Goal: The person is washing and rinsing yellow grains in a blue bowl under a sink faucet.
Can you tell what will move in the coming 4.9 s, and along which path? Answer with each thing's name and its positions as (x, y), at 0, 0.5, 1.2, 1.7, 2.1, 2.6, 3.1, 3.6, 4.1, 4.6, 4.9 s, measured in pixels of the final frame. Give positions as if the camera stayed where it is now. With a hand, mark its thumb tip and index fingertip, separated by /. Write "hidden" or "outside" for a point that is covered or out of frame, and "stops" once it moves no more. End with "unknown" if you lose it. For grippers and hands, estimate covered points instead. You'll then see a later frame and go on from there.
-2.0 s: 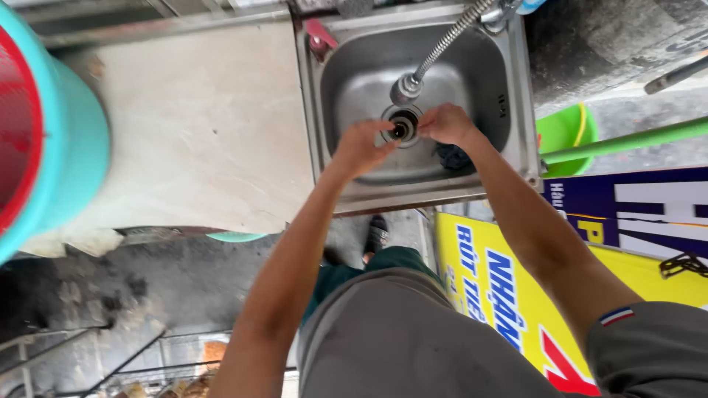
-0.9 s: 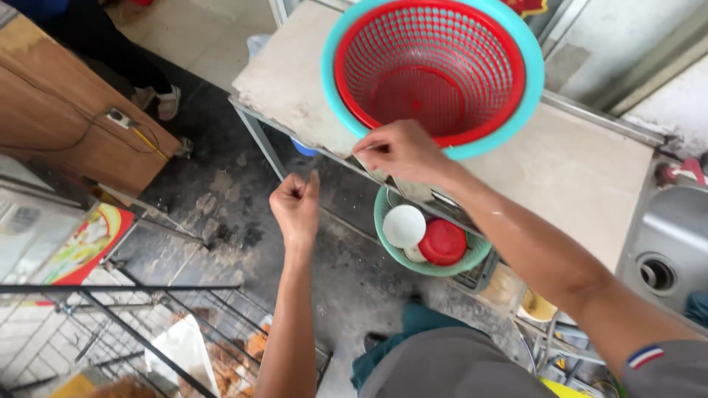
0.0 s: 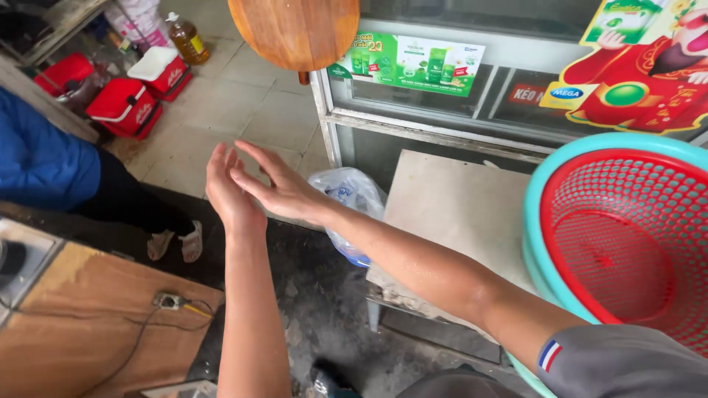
left hand: (217, 158)/(222, 143) (257, 56)/(263, 64) (317, 157)/(326, 158) (548, 319)/(558, 316) outside (634, 294)/(629, 284) outside outside outside outside outside
right hand: (237, 179)/(237, 141) (203, 141)/(246, 117) (276, 190)/(312, 190) (547, 307)/(524, 304) outside/(697, 392) outside outside outside outside outside outside

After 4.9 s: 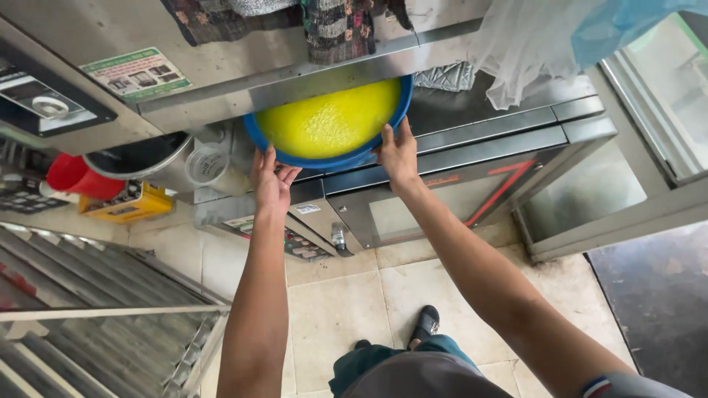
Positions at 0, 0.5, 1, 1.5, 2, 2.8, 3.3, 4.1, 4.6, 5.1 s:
blue plastic bowl of yellow grains: (329, 115) (311, 109) (314, 99) (351, 87) (359, 115) (358, 116) (333, 103) (315, 113) (323, 144) (338, 140)
left hand: (270, 146)/(269, 136) (285, 152)/(271, 143) (330, 135)/(298, 146) (268, 90)/(279, 95) (293, 115)/(305, 119) (342, 132)/(330, 130) (334, 127)/(317, 126) (293, 135)/(271, 137) (242, 114)/(248, 122) (266, 101)/(272, 108)
right hand: (384, 125)/(388, 110) (383, 94)/(380, 82) (396, 86)/(384, 90) (422, 103)/(421, 98) (435, 126)/(434, 119) (380, 101)/(397, 81) (335, 102)/(327, 88) (348, 82)/(349, 72) (411, 110)/(415, 107) (435, 102)/(426, 107)

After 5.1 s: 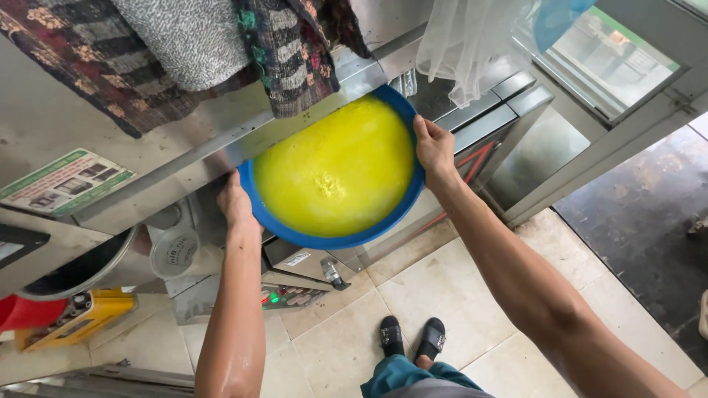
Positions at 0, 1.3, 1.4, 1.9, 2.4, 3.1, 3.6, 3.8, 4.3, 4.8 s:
blue plastic bowl of yellow grains: (331, 168) (351, 157) (358, 174) (387, 208) (446, 191) (571, 220) (587, 304) (517, 304) (289, 162) (97, 54)
left hand: (235, 170)/(246, 170) (238, 184)/(256, 175) (243, 198)/(261, 189) (268, 192)/(286, 186) (317, 164)/(344, 178) (422, 229)/(437, 211) outside/(462, 395) outside (227, 307)/(221, 282) (28, 158)/(70, 178)
right hand: (418, 118)/(411, 121) (433, 88)/(423, 88) (436, 105)/(426, 106) (490, 171)/(480, 164) (568, 159)/(559, 152) outside (698, 147)/(650, 139) (553, 136)/(523, 135) (254, 8)/(255, 15) outside

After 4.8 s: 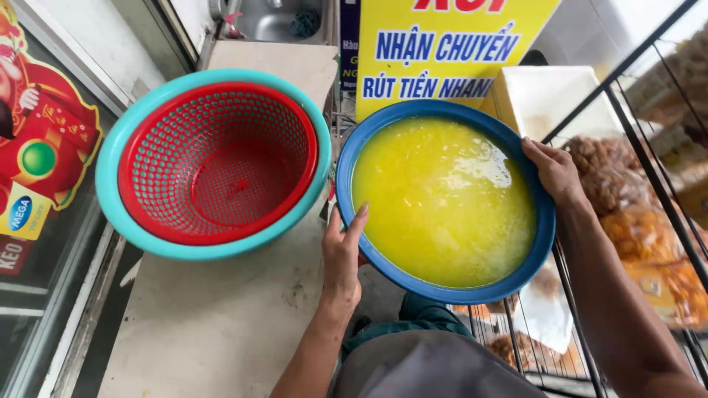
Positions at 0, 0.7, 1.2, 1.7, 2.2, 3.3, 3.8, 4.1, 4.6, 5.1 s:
blue plastic bowl of yellow grains: (445, 201) (380, 53) (318, 8) outside outside outside stops
left hand: (361, 210)/(339, 201) (342, 49)/(326, 67) (291, 11)/(278, 31) (252, 19)/(270, 31) (242, 12)/(239, 26) outside outside/(241, 2) outside outside outside/(254, 11)
right hand: (526, 142)/(515, 145) outside/(407, 9) outside outside outside outside outside outside outside outside

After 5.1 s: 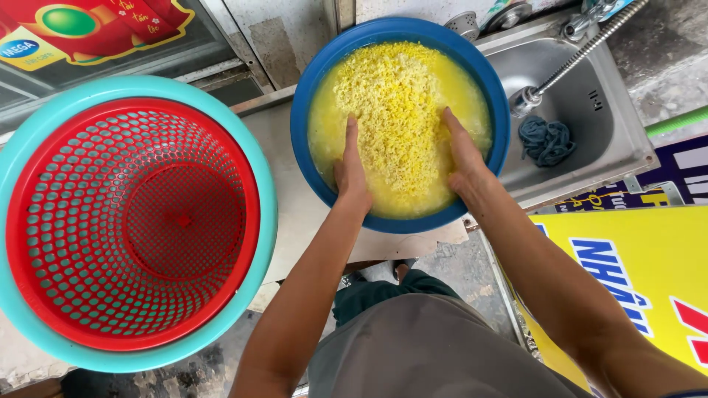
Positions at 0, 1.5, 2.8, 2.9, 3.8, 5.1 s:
left hand: (353, 119)/(354, 132) (355, 120)/(341, 142) (354, 60)/(359, 67) (337, 63)/(339, 67) (348, 59)/(358, 65) (374, 38)/(362, 53)
right hand: (447, 109)/(433, 118) (447, 116)/(436, 113) (441, 61)/(432, 68) (447, 58)/(446, 68) (415, 56)/(399, 75) (428, 38)/(443, 52)

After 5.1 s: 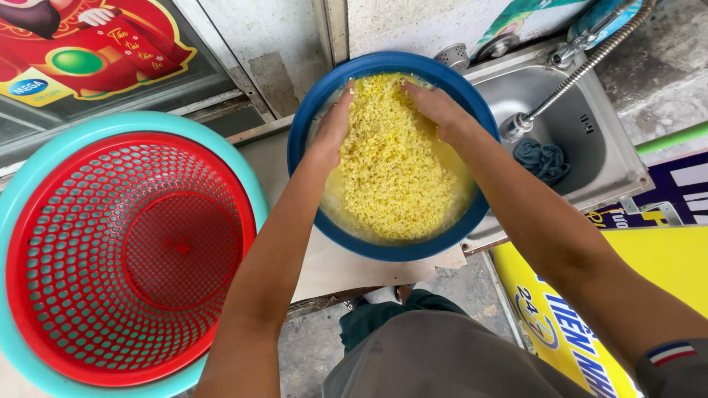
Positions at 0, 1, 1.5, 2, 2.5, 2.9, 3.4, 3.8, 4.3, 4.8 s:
left hand: (350, 86)/(342, 96) (365, 71)/(355, 80) (372, 83)/(358, 88) (364, 101)/(354, 108) (365, 83)/(380, 101) (383, 73)/(376, 84) (353, 150)/(351, 146) (349, 146)/(362, 150) (383, 96)/(388, 97) (362, 166)/(343, 182)
right hand: (404, 83)/(422, 93) (395, 94)/(392, 116) (407, 92)/(409, 102) (379, 105)/(388, 101) (382, 99)/(386, 113) (392, 88)/(389, 111) (422, 140)/(425, 147) (412, 136)/(393, 146) (414, 103)/(400, 106) (448, 155)/(436, 153)

